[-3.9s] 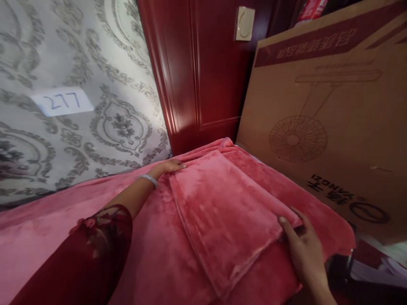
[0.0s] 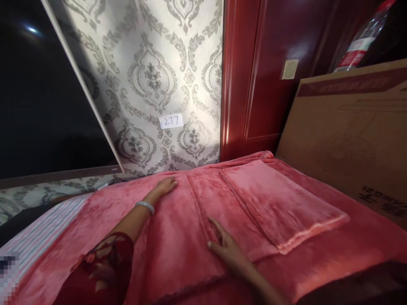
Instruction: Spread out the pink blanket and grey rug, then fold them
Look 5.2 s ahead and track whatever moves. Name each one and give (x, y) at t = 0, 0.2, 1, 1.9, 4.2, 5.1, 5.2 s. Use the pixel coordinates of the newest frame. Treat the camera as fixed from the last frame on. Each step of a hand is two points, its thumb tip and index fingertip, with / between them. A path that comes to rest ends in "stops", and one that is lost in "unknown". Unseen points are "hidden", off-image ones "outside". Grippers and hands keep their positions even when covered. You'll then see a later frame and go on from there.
pink fleece blanket: (235, 216) (230, 215) (235, 215) (234, 218) (211, 228) (217, 220) (218, 218)
left hand: (176, 182)/(176, 178) (182, 178)/(180, 178) (197, 175)/(193, 177) (187, 175)/(186, 174) (172, 185)/(170, 185) (180, 179)/(181, 179) (190, 176)/(191, 169)
right hand: (207, 243)/(206, 217) (209, 247)/(206, 219) (229, 246)/(221, 227) (248, 239)/(239, 224) (198, 255)/(198, 227) (215, 251)/(203, 234) (230, 223)/(223, 206)

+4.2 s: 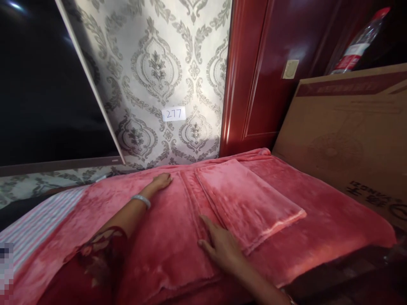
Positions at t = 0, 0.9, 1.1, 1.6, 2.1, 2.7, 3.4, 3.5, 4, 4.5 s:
pink fleece blanket: (213, 219) (218, 211) (219, 209) (224, 206) (228, 207) (223, 207) (224, 206) (226, 207) (225, 204) (229, 207)
left hand: (173, 178)/(171, 178) (181, 172)/(181, 173) (191, 169)/(192, 162) (211, 183)/(209, 173) (201, 175)/(201, 171) (199, 172)/(197, 163) (199, 173)/(196, 162) (199, 172)/(196, 163) (201, 175)/(202, 168) (202, 173)/(201, 167)
right hand: (202, 242)/(201, 216) (219, 238)/(207, 223) (233, 212)/(226, 197) (236, 211)/(233, 196) (228, 246)/(221, 218) unknown

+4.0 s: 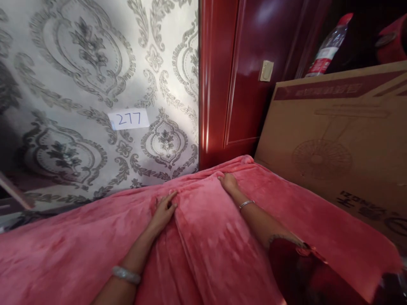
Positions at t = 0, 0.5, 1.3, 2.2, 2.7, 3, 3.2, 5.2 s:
pink fleece blanket: (210, 241) (215, 246) (215, 244) (217, 240) (215, 246) (220, 245) (221, 245) outside
left hand: (175, 203)/(177, 192) (177, 201)/(176, 191) (178, 201)/(177, 189) outside/(276, 299) outside outside (249, 291)/(254, 262) (50, 286)/(51, 273)
right hand: (219, 178)/(221, 178) (225, 187)/(231, 186) (267, 226)/(263, 217) (287, 244)/(275, 227) (293, 242)/(280, 225) (299, 239)/(292, 226) (296, 245)/(292, 237) unknown

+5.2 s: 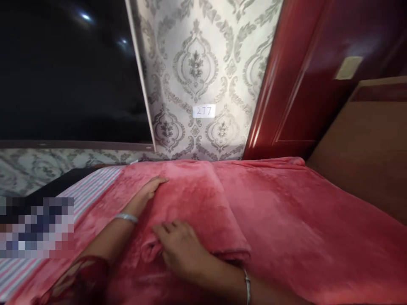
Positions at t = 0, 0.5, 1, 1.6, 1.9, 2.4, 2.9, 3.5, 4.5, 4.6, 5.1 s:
pink fleece blanket: (194, 212) (197, 221) (194, 220) (194, 210) (233, 222) (290, 204) (226, 153) (216, 207) (217, 209) (222, 208) (219, 210)
left hand: (172, 179)/(170, 176) (169, 184)/(167, 177) (166, 178)/(160, 175) (166, 176)/(156, 169) (161, 200)/(160, 172) (164, 179)/(161, 166) (157, 147)/(156, 142) (164, 219)/(161, 217) unknown
right hand: (165, 251)/(153, 234) (167, 251)/(150, 235) (152, 287)/(141, 246) (209, 238)/(183, 206) (282, 234)/(279, 193) unknown

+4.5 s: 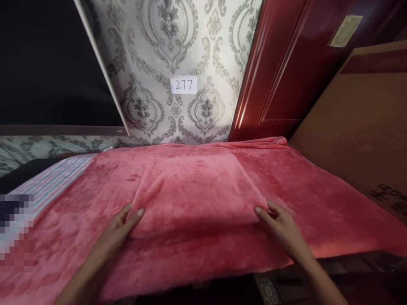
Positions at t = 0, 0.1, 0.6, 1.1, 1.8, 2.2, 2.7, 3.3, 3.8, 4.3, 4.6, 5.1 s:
pink fleece blanket: (196, 195) (199, 194) (197, 197) (194, 195) (198, 201) (198, 203) (200, 201) (197, 195) (199, 193) (197, 197) (196, 197) (194, 196)
right hand: (257, 206)/(256, 208) (260, 204)/(258, 205) (263, 204)/(261, 206) (205, 160)/(206, 150) (206, 172)/(207, 163) (211, 169)/(212, 161) (222, 168)/(223, 160) (262, 199)/(257, 200) (267, 200)/(269, 203) (269, 210)/(266, 205) (239, 196)/(237, 176) (230, 197)/(229, 182)

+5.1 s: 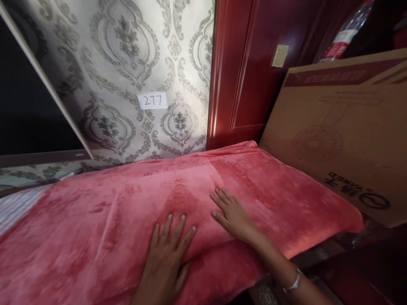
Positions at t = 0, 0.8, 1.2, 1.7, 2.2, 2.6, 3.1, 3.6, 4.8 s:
pink fleece blanket: (173, 219) (174, 220) (181, 221) (181, 220) (176, 219) (176, 219) (170, 222) (173, 224) (176, 228)
left hand: (181, 255)/(196, 228) (175, 249)/(184, 221) (158, 194)/(152, 182) (156, 195)/(150, 185) (169, 233)/(176, 213) (181, 261)/(190, 242) (178, 262)/(190, 241) (165, 273)/(173, 246) (145, 282)/(151, 250)

